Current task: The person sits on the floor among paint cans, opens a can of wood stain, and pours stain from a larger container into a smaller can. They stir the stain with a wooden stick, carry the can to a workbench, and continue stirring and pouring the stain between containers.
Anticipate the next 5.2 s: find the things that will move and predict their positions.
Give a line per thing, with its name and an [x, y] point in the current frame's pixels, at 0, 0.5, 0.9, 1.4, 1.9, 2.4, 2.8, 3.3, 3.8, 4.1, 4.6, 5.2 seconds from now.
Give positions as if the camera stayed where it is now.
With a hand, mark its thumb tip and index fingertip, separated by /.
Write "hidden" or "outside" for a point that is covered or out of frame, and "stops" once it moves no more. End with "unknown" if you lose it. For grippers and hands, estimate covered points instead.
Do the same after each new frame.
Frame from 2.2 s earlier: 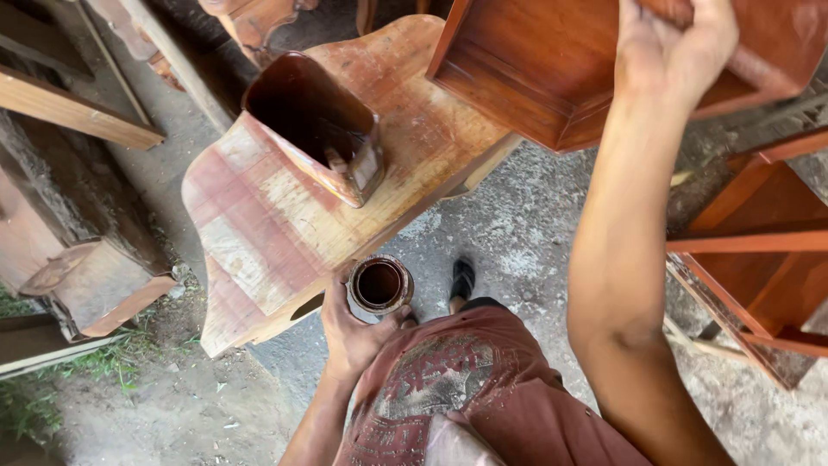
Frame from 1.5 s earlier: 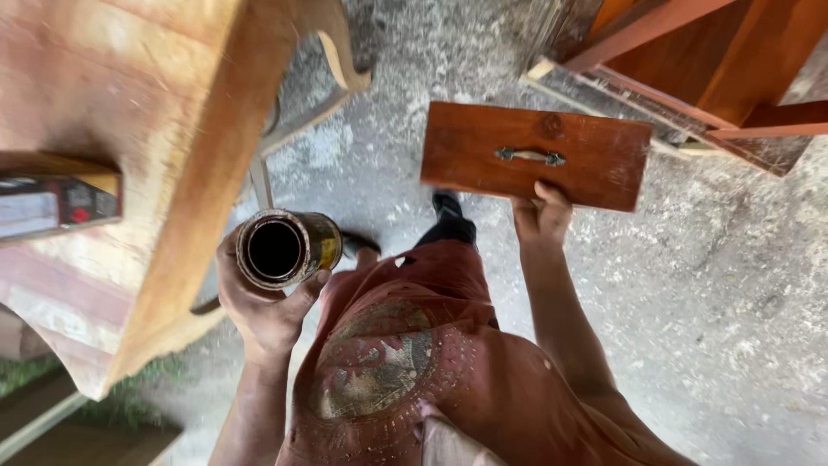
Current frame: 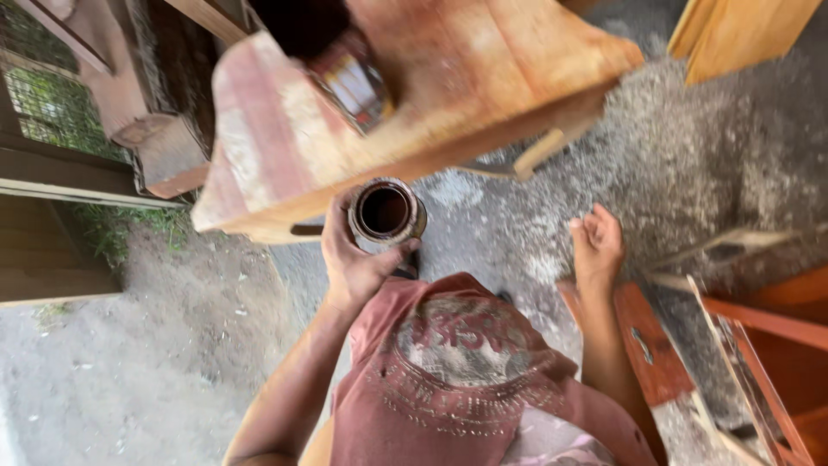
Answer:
small round stain can: [387, 215] [263, 155] [270, 142] [254, 100] [239, 8] outside outside outside outside outside outside outside
wooden stirring stick: hidden [346, 74] [314, 18] [310, 31] outside outside outside outside outside outside outside [315, 8]
left hand: [413, 242]/[368, 192] [288, 181]/[223, 132] [298, 165]/[231, 123] [281, 124]/[219, 79] [268, 53]/outside [288, 21]/outside [293, 15]/outside [303, 12]/outside [301, 6]/outside [300, 1]/outside outside outside
right hand: [569, 227]/[590, 209] [352, 102]/[348, 63] [326, 25]/[340, 12] [333, 56]/[326, 39] outside outside outside outside outside outside outside [323, 17]/[321, 3]

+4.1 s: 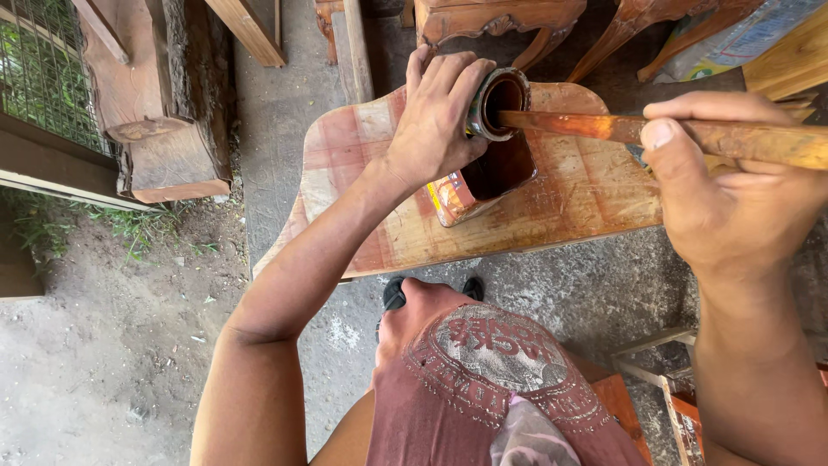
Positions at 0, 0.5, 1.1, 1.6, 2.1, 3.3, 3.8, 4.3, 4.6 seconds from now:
small round stain can: [494, 105] [476, 102] [460, 62] [512, 92] [512, 76] [426, 217] [478, 222] [496, 216] [496, 217]
large rectangular Davies tin: [485, 168] [485, 168] [485, 168] [485, 168] [485, 168] [553, 200] [601, 206] [625, 199] [627, 198]
wooden stirring stick: [662, 133] [650, 129] [522, 167] [522, 150] [543, 162] [604, 233] [655, 244] [676, 247] [676, 250]
left hand: [483, 138]/[489, 62] [444, 117]/[484, 63] [496, 102]/[520, 71] [485, 104]/[484, 83] [502, 95]/[499, 70] [434, 246]/[406, 191] [478, 251]/[461, 194] [498, 246]/[476, 188] [498, 245]/[477, 189]
right hand: [677, 133]/[681, 117] [745, 131]/[723, 127] [516, 167]/[519, 156] [502, 156]/[510, 147] [511, 178]/[515, 167] [627, 251]/[593, 238] [692, 259]/[642, 247] [721, 276]/[661, 240] [726, 291]/[663, 243]

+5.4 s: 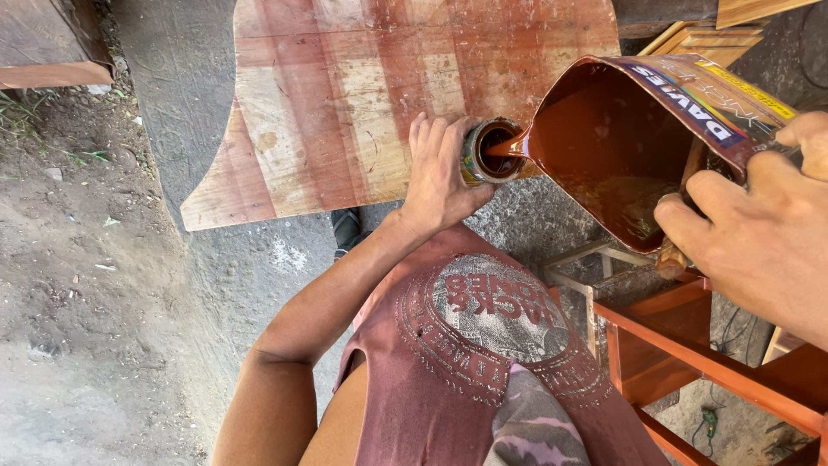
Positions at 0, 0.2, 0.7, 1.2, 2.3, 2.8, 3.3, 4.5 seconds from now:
small round stain can: [492, 151] [487, 151] [443, 130] [440, 118] [638, 127] [596, 107] [612, 91] [621, 88]
large rectangular Davies tin: [653, 149] [642, 145] [580, 98] [563, 102] [564, 136] stops
wooden stirring stick: [683, 205] [674, 199] [617, 143] [615, 148] [695, 228] [794, 279] outside outside
left hand: [489, 184]/[475, 119] [485, 183]/[471, 117] [453, 163]/[423, 104] [453, 157]/[422, 86] [628, 183]/[638, 83] [575, 159]/[598, 79] [583, 139]/[623, 42] [583, 133]/[637, 28]
right hand: [724, 230]/[681, 206] [718, 229]/[671, 199] [631, 167]/[609, 151] [617, 172]/[609, 148] [674, 223]/[697, 224] [770, 264]/[805, 271] outside outside

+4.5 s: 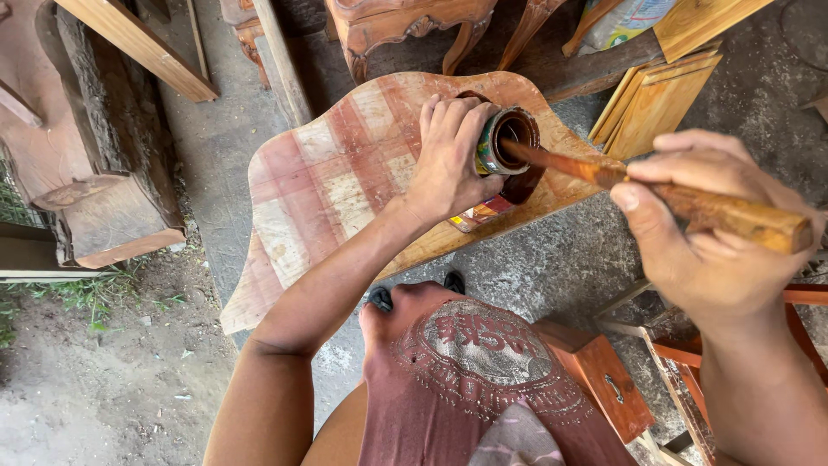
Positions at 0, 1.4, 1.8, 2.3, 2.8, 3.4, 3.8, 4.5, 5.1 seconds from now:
small round stain can: [505, 142] [507, 125] [509, 122] [503, 126] stops
wooden stirring stick: [647, 189] [576, 227] [607, 230] [655, 125] [655, 120] [647, 99] [645, 103] [642, 119] [642, 117]
left hand: [497, 179]/[491, 105] [502, 167]/[489, 89] [503, 164]/[490, 86] [494, 164]/[484, 86] stops
right hand: [627, 187]/[651, 170] [576, 247]/[581, 233] [584, 243]/[588, 230] [642, 125]/[660, 115] [624, 113]/[640, 100] [631, 99]/[641, 94] [631, 101]/[639, 92] [623, 108]/[633, 100] [625, 108]/[634, 99]

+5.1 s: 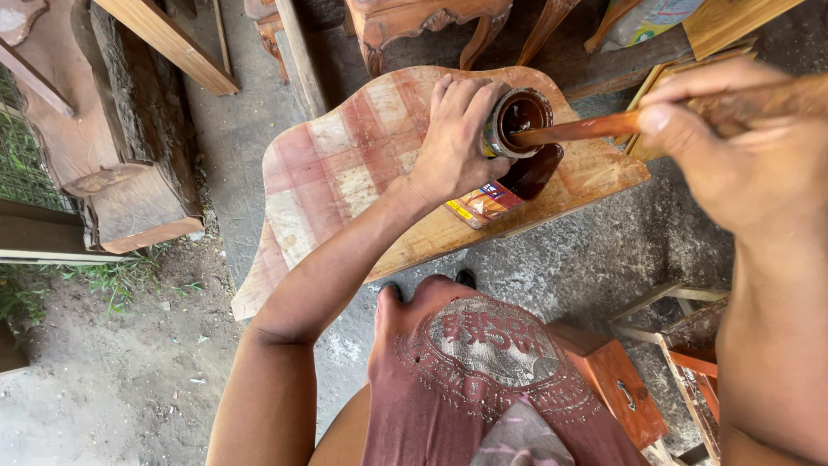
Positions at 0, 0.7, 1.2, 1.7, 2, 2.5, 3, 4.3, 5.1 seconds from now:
small round stain can: [516, 124] [517, 127] [499, 113] [491, 122] [483, 87] [510, 121] [499, 116] [381, 170] [449, 205]
large rectangular Davies tin: [508, 183] [508, 183] [508, 183] [508, 183] [508, 183] [508, 183] [508, 183] [483, 151] [515, 176]
wooden stirring stick: [670, 118] [678, 98] [670, 117] [669, 157] [602, 165] [549, 175] [538, 176] [534, 196] [576, 212]
left hand: [506, 166]/[501, 86] [504, 164]/[500, 83] [483, 153]/[497, 71] [484, 117]/[503, 91] [497, 125]/[515, 101] [485, 132]/[491, 109] [486, 133]/[476, 108] [394, 191]/[361, 149] [461, 232]/[431, 182]
right hand: [651, 107]/[662, 99] [659, 100]/[669, 95] [686, 121]/[691, 113] [674, 143]/[687, 142] [586, 168]/[592, 163] [522, 183]/[527, 177] [517, 181]/[520, 172] [510, 222]/[517, 190] [598, 243]/[575, 218]

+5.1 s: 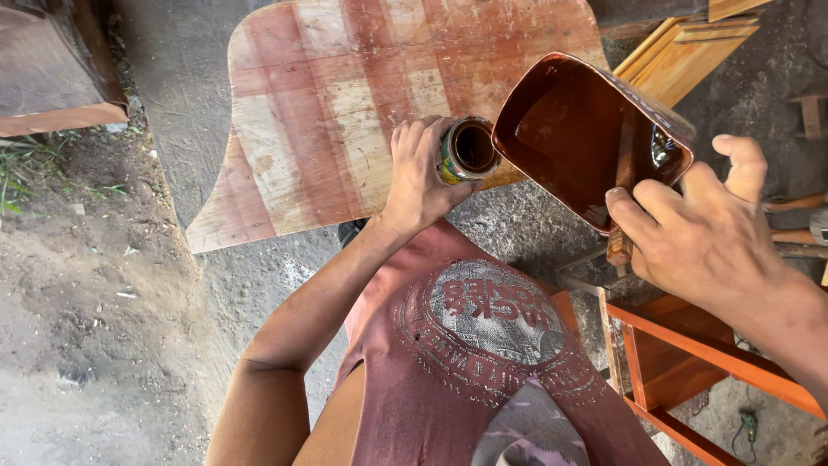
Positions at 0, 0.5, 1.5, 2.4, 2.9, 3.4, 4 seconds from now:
small round stain can: [467, 151] [498, 149] [503, 144] [479, 138] [443, 131] [473, 160] [446, 159]
large rectangular Davies tin: [591, 142] [647, 141] [671, 130] [613, 127] [549, 115] [530, 114] [530, 114]
wooden stirring stick: [624, 188] [663, 201] [683, 199] [640, 199] [600, 153] hidden hidden
left hand: [474, 184]/[452, 120] [498, 183]/[485, 115] [504, 182]/[488, 111] [484, 174]/[464, 107] [448, 166]/[432, 99] [480, 195]/[461, 132] [459, 191]/[431, 136]
right hand: [638, 226]/[623, 196] [690, 215]/[666, 202] [708, 223]/[680, 198] [637, 218]/[633, 187] [566, 168]/[580, 139] [534, 244]/[601, 213] [570, 196]/[643, 173]

